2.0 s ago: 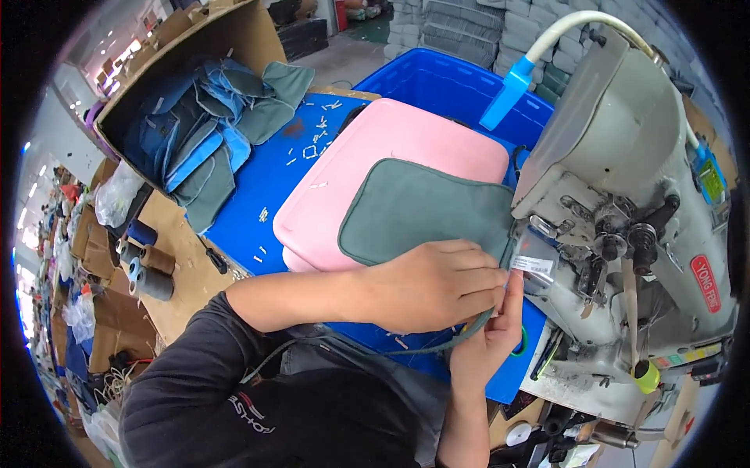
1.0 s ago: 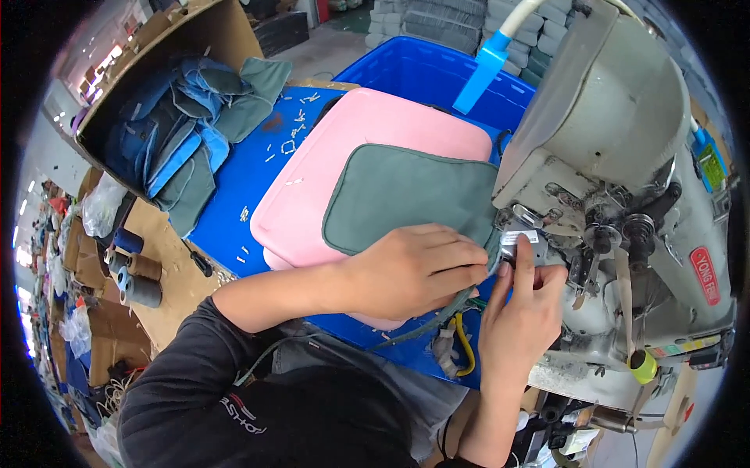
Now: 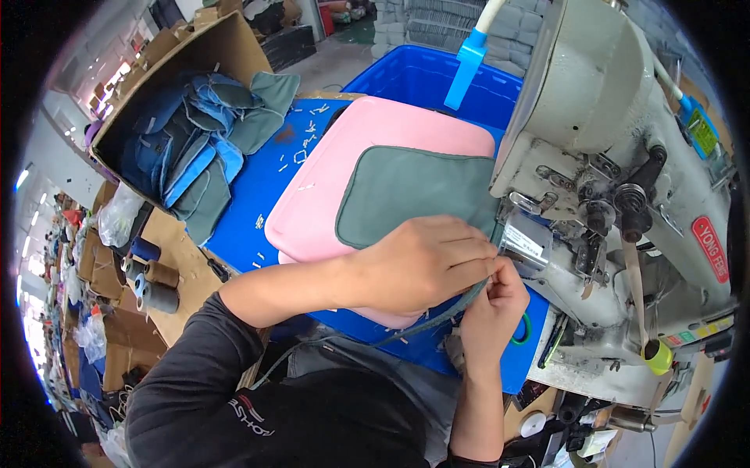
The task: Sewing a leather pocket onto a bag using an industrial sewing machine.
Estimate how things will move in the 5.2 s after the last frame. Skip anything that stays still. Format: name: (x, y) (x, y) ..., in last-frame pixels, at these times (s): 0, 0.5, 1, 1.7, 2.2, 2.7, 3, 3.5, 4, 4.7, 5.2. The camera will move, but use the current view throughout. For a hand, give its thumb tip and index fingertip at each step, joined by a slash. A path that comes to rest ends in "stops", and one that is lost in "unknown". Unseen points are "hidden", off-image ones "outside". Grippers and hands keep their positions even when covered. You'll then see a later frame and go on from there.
green leather pocket panel: (418, 207) (420, 200) (419, 204) (413, 218) (406, 238) (416, 254) (418, 259) (422, 262) (425, 249) stops
long green piping strip: (443, 317) (430, 294) (434, 302) (427, 295) (433, 291) (441, 306) (438, 305) (445, 319) (445, 313) (435, 308) (437, 321)
left hand: (464, 278)/(488, 265) (460, 256)/(487, 242) (465, 262)/(487, 250) (457, 250)/(487, 247) (459, 252)/(488, 242) (452, 267)/(490, 254) (454, 268)/(489, 253) (463, 284)/(489, 266) (469, 272)/(493, 256) (477, 250)/(487, 234) (495, 254)/(478, 269)
right hand: (474, 272)/(475, 271) (474, 257)/(473, 260) (468, 263)/(465, 270) (473, 255)/(468, 264) (485, 255)/(478, 260) (490, 255)/(481, 265) (491, 260)/(485, 267) (475, 279)/(481, 269) (481, 270)/(493, 250) (470, 288)/(489, 260) (469, 303)/(497, 277)

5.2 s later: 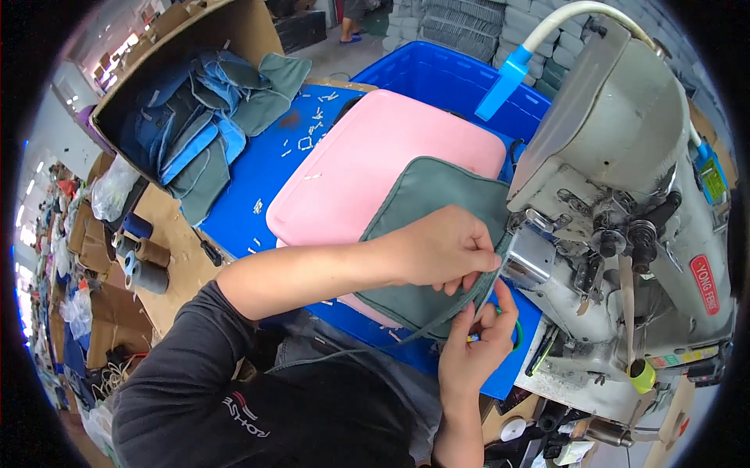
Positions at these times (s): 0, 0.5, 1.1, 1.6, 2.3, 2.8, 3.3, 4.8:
long green piping strip: (435, 323) (441, 322) (451, 328) (447, 327) (407, 313) (395, 320) (388, 316) (401, 311)
scissors with green and yellow handles: (492, 328) (492, 328) (492, 328) (492, 328) (494, 339) (529, 339) (520, 330) (482, 340)
left hand: (499, 263)/(480, 275) (497, 270)/(472, 290) (504, 270)/(474, 295) (499, 272)/(477, 290) (490, 270)/(486, 285) (487, 272)/(487, 284) (482, 273)/(479, 286) (502, 255)/(484, 274)
right hand: (467, 307)/(496, 284) (468, 311)/(487, 288) (476, 309)/(496, 289) (480, 319)/(499, 298) (492, 362)/(508, 340) (534, 366)/(533, 358) (499, 353)/(521, 341) (510, 357)/(446, 369)

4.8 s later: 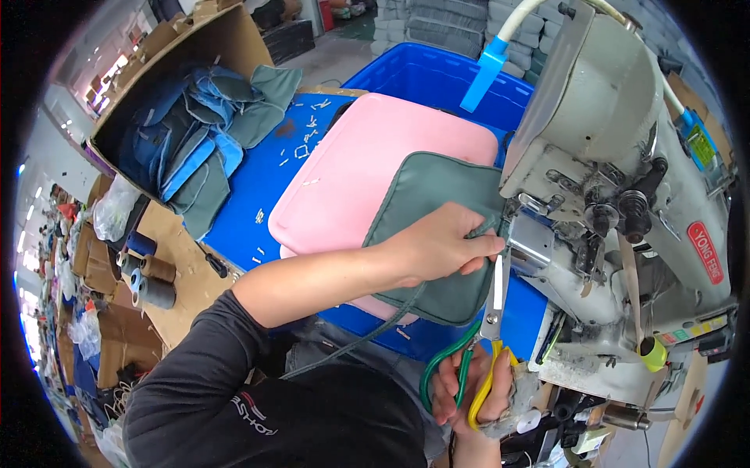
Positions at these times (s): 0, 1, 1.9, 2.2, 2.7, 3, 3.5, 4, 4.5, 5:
long green piping strip: (407, 307) (365, 295) (382, 297) (384, 292) (384, 289) (383, 287) (354, 268) (360, 262) (364, 266) (363, 270)
scissors with green and yellow handles: (489, 330) (483, 322) (485, 320) (486, 319) (486, 316) (487, 315) (513, 315) (540, 318) (550, 297) (560, 296)
left hand: (501, 244)/(485, 264) (487, 250)/(483, 236) (493, 253)/(487, 244) (492, 252)/(486, 244) (491, 255)/(485, 244) (491, 253)/(484, 245) (483, 221)/(481, 202) (489, 218)/(492, 203) (500, 232)/(497, 219) (495, 223)/(501, 213)
right hand: (518, 344)/(455, 362) (488, 335)/(441, 349) (476, 334)/(446, 357) (484, 329)/(446, 360) (491, 326)/(445, 350) (493, 327)/(449, 348) (527, 334)/(478, 344) (552, 342)/(549, 345) (565, 326)/(562, 325) (562, 335)/(582, 321)

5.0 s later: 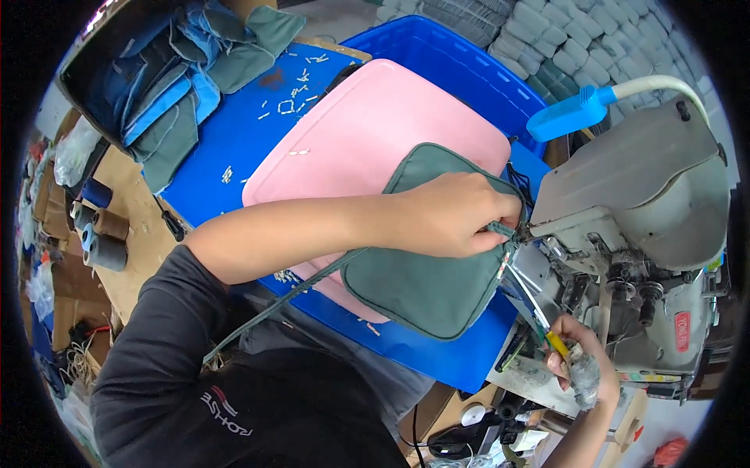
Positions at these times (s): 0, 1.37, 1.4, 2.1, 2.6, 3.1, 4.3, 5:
long green piping strip: (343, 261) (338, 266) (339, 266) (351, 270) (366, 296) (370, 294) (361, 252) (364, 301)
scissors with green and yellow handles: (547, 329) (556, 314) (557, 315) (463, 354) (443, 339) stops
left hand: (495, 239)/(503, 229) (510, 245)/(514, 236) (510, 245)/(514, 236) (498, 262)/(480, 257) (494, 261)/(474, 257) (491, 261)/(478, 259) (497, 257)/(504, 253) (500, 251)/(501, 241)
right hand: (537, 361)/(553, 346) (544, 352)/(568, 329) (544, 353)/(568, 330) (449, 376)/(478, 368) (487, 284)/(517, 267) (500, 286)/(511, 283) (495, 286)/(498, 277) (502, 271)/(496, 269)

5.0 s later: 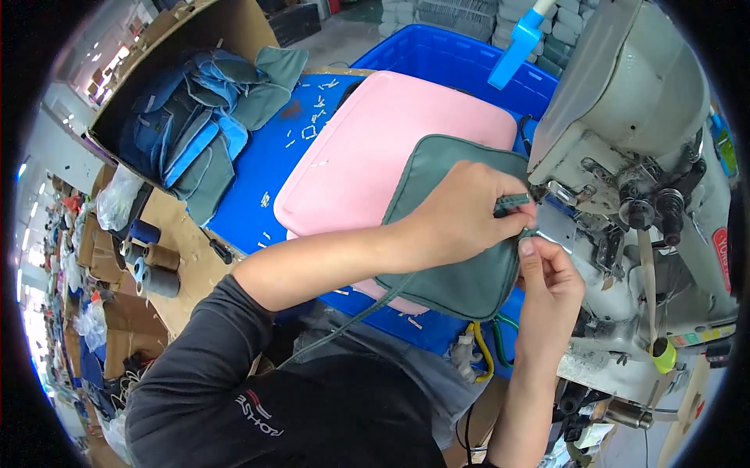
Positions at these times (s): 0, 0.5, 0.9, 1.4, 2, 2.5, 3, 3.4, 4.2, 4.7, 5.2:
long green piping strip: (396, 290) (412, 292) (412, 275) (410, 278) (417, 279) (417, 272) (420, 262) (418, 259) (419, 260) (417, 260) (409, 260)
left hand: (522, 221)/(522, 211) (518, 224)/(513, 200) (515, 228)/(508, 217) (516, 227)/(504, 233) (522, 226)/(506, 237) (524, 227)/(503, 236) (523, 229)/(509, 232) (520, 224)/(510, 227) (520, 224)/(507, 227) (517, 222)/(492, 224) (513, 216)/(502, 224)

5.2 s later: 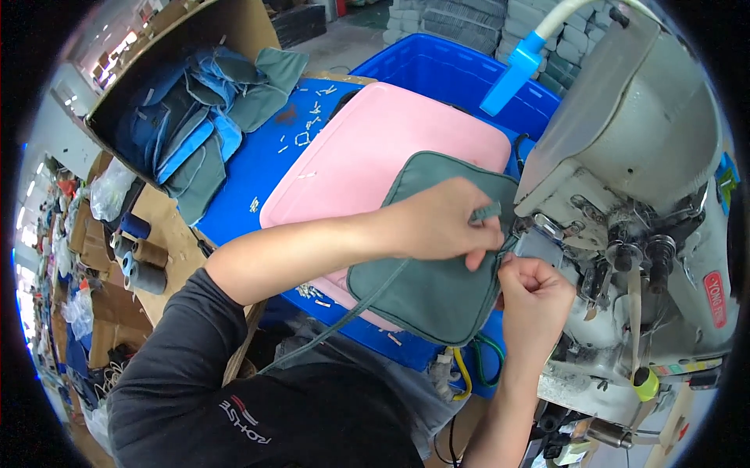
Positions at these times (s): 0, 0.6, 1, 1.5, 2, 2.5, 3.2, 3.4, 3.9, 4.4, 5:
long green piping strip: (390, 280) (400, 288) (407, 295) (410, 303) (401, 291) (400, 289) (379, 297) (382, 296) (381, 291) (384, 286) (378, 287)
scissors with green and yellow handles: (466, 345) (466, 345) (466, 345) (466, 345) (466, 345) (466, 345) (466, 345) (466, 345) (466, 345) (470, 352) (507, 367)
left hand: (498, 241)/(487, 248) (508, 251)/(491, 262) (504, 255)/(490, 266) (505, 259)/(489, 269) (507, 255)/(492, 262) (503, 260)/(483, 268) (498, 251)/(479, 246) (490, 246)/(480, 247) (498, 248)/(492, 240) (499, 259)/(494, 254) (496, 257)/(488, 253)
right hand: (504, 260)/(500, 273) (508, 261)/(503, 271) (511, 263)/(502, 266) (512, 266)/(505, 258) (507, 265)/(501, 257) (508, 264)/(500, 261) (493, 268)/(522, 254) (504, 273)/(527, 251) (508, 281)/(513, 284) (478, 372)/(500, 348) (517, 400)/(486, 352)

